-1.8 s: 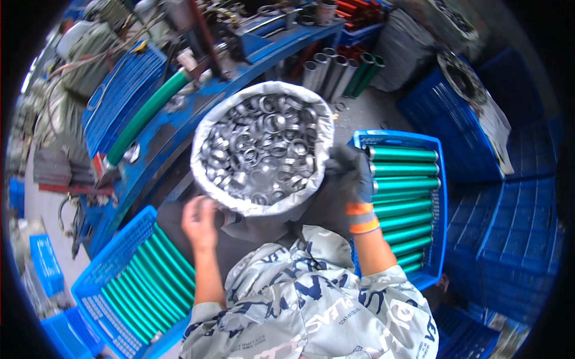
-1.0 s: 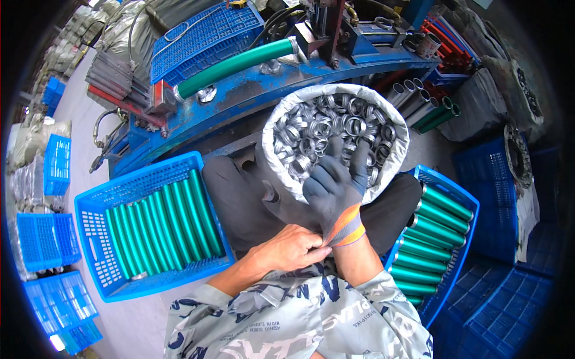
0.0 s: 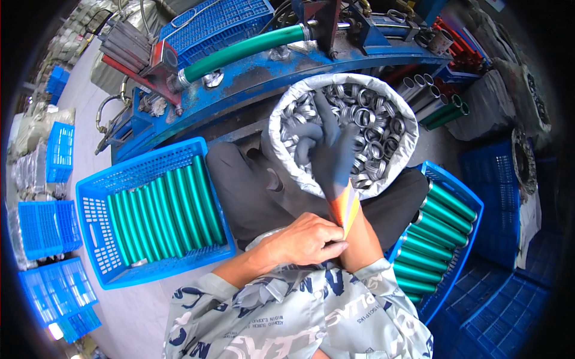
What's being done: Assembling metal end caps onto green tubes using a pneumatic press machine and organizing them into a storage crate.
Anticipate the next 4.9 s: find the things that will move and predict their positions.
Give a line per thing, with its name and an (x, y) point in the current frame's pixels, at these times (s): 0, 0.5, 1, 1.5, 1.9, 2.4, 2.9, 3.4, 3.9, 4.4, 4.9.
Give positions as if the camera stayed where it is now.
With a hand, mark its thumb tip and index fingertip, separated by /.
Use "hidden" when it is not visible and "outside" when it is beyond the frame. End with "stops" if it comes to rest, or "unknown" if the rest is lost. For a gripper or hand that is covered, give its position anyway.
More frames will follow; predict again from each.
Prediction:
green tube: (241, 50) (241, 50) (241, 50) (241, 50) (241, 50) (219, 62) (266, 24) (474, 189) (443, 248) (442, 241) (442, 241)
left hand: (344, 245)/(327, 243) (342, 206)/(349, 193) (339, 214)/(340, 208) (367, 234)/(363, 231) (368, 221)/(363, 216) (234, 182)/(224, 173) (250, 174)/(245, 168) (253, 173)/(249, 167) (259, 175)/(254, 168) (201, 180)/(189, 179) (217, 211)/(206, 218)
right hand: (345, 131)/(313, 104) (287, 181)/(280, 153) (285, 193)/(276, 173) (266, 210)/(255, 161) (257, 191)/(255, 139) (243, 66)/(228, 41) (289, 43)/(286, 21) (464, 188)/(468, 186) (447, 249)/(444, 255) (451, 203)/(465, 205) (334, 152)/(343, 122)

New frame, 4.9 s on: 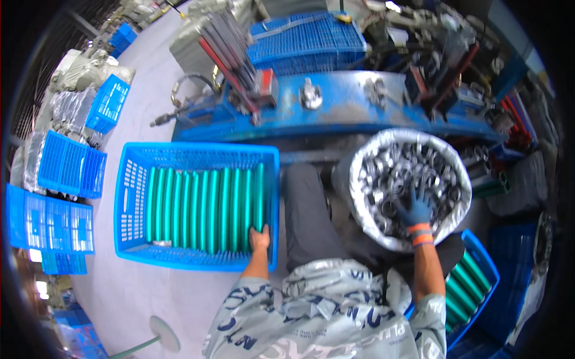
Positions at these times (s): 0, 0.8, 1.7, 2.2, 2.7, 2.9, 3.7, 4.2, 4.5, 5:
green tube: (259, 202) (245, 184) (358, 204) (346, 211) (346, 212) (353, 202) (336, 199) (339, 185) (340, 155) (343, 85)
metal end cap ring: hidden hidden (417, 205) (428, 218) (422, 215) (416, 190) (241, 184) (262, 171) (271, 151) (277, 90)
metal end cap ring: hidden hidden (420, 219) (420, 241) (417, 236) (416, 230) (404, 209) (408, 199) (408, 162) (404, 89)
left hand: (270, 225)/(254, 227) (267, 193)/(252, 182) (348, 221)/(356, 194) (338, 222)/(355, 198) (341, 223)/(358, 199) (351, 214)/(358, 188) (320, 197)/(328, 187) (322, 180)/(334, 175) (330, 151)/(340, 148) (345, 79)/(345, 84)
right hand: (401, 206)/(417, 182) (396, 234)/(401, 219) (430, 206)/(414, 198) (417, 234)/(431, 197) (417, 227)/(420, 200) (420, 214)/(418, 196) (416, 225)/(422, 196) (420, 217)/(429, 186) (413, 210)/(426, 197) (404, 213)/(415, 204)

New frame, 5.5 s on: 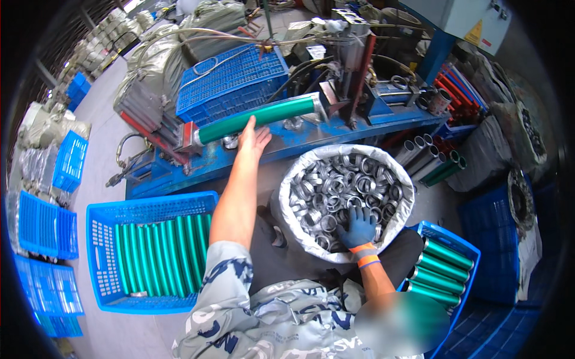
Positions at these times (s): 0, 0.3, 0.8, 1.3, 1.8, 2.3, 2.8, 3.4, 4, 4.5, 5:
green tube: hidden hidden hidden (171, 252) (190, 253) (188, 243) (257, 240) (255, 246) (256, 250) (264, 245) (252, 236)
metal end cap ring: hidden hidden hidden hidden hidden hidden (335, 224) (336, 237) (331, 238) (334, 226) (166, 224)
metal end cap ring: hidden hidden hidden hidden hidden hidden (356, 243) (356, 255) (352, 257) (356, 249) (341, 221)
left hand: (253, 117)/(257, 123) (218, 183)/(217, 181) (213, 260)/(203, 261) (186, 256)/(174, 255) (203, 261)/(185, 259) (197, 258)/(182, 251) (242, 251)/(247, 224) (241, 256)/(250, 230) (245, 258)/(256, 233) (254, 254)/(262, 228) (223, 233)/(232, 220)
right hand: (340, 226)/(355, 207) (348, 228)/(358, 209) (353, 220)/(357, 212) (350, 221)/(355, 214) (344, 215)/(346, 199) (367, 216)/(353, 206) (338, 239)/(337, 199) (334, 256)/(341, 205) (331, 253)/(331, 217) (339, 233)/(336, 208) (358, 228)/(340, 219)

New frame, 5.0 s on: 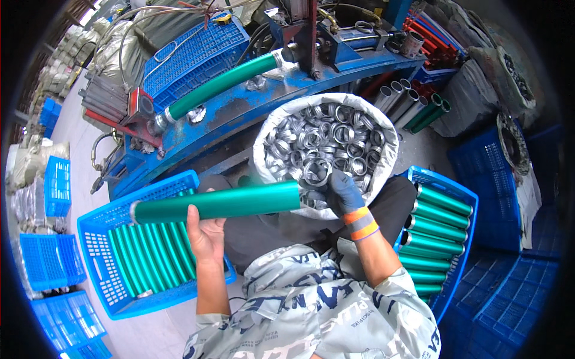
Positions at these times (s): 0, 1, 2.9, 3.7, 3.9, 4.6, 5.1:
green tube: (220, 83) (220, 83) (422, 140) (430, 272) (427, 263) (432, 258) (432, 258)
green tube: (217, 204) (206, 182) (218, 87) (221, 82) stops
green tube: hidden hidden (192, 227) hidden hidden (200, 234) (143, 178)
metal end cap ring: (169, 115) (169, 115) (373, 223) (397, 266) (396, 255) hidden hidden
metal end cap ring: (277, 59) (277, 59) (447, 62) (462, 276) (459, 267) hidden hidden
metal end cap ring: (134, 213) (152, 217) (162, 120) (168, 115) stops
metal end cap ring: (316, 171) (245, 143) (275, 60) hidden hidden (278, 58) (278, 58)
left hand: (192, 208)/(200, 193) (178, 198)/(193, 186) (216, 84)/(222, 91) (244, 121)/(245, 119) (226, 142)/(224, 138) (209, 245)/(196, 250) (175, 201)/(161, 197)
right hand: (335, 176)/(315, 171) (267, 114)/(264, 102) (392, 198)/(399, 179) (424, 267)/(414, 273) (428, 262)/(426, 269) (373, 182)/(379, 168) (350, 165)/(339, 162)

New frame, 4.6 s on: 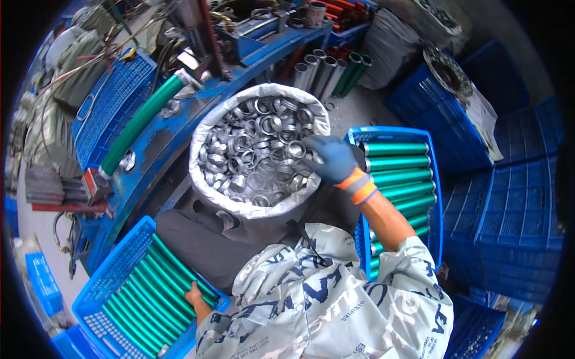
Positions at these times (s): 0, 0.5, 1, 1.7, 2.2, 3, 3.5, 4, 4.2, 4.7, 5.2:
green tube: (182, 272) (106, 242) (190, 222) (197, 227) (125, 241) (177, 232) (178, 224) (179, 221) (180, 219) (167, 236) (175, 245)
metal end cap ring: hidden (277, 153) (258, 169) (258, 178) (48, 239) (120, 284) (128, 276) (131, 265) (140, 268) (126, 292) (129, 281)
metal end cap ring: hidden hidden hidden hidden hidden (243, 181) (236, 173) (233, 175) (228, 171) (266, 153) (253, 174)
left hand: (195, 278)/(186, 288) (142, 251)/(129, 253) (171, 254)/(161, 227) (178, 258)/(169, 231) (169, 248)/(149, 227) (166, 244)/(167, 227) (168, 235)/(169, 219) (162, 235)/(170, 218) (165, 236)/(171, 218) (150, 256)/(153, 237) (152, 269)/(153, 246)
right hand: (315, 160)/(316, 145) (286, 153)/(275, 154) (266, 186)/(257, 144) (263, 189)/(249, 160) (293, 155)/(295, 148) (251, 197)/(239, 161) (250, 192)/(237, 149) (236, 203)/(234, 142) (233, 195)/(234, 140) (266, 166)/(270, 130) (284, 156)/(231, 163)

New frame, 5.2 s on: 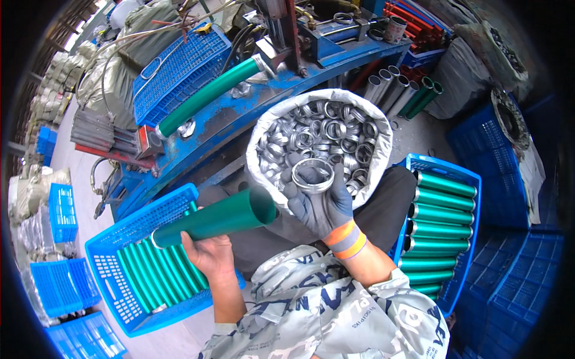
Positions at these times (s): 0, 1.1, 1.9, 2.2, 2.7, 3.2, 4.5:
green tube: (214, 220) (219, 213) (223, 215) (226, 213) (221, 212) (221, 212) (211, 192)
metal end cap ring: (155, 240) (163, 238) (157, 239) (159, 237) (164, 240) (163, 242) (146, 205)
metal end cap ring: (313, 175) (372, 161) hidden hidden hidden hidden hidden
metal end cap ring: hidden hidden hidden hidden (314, 168) (296, 189) hidden
left hand: (182, 235)/(191, 215) (193, 228)/(201, 209) (198, 226)/(205, 209) (202, 224)/(209, 210) (192, 226)/(201, 212) (192, 227)/(201, 213) (216, 206)/(196, 180)
right hand: (346, 166)/(293, 158) (381, 149)/(371, 149) (336, 165)/(340, 150) (324, 173)/(325, 165) (338, 172)/(311, 165) (295, 208)/(294, 173) (309, 168)/(298, 160)

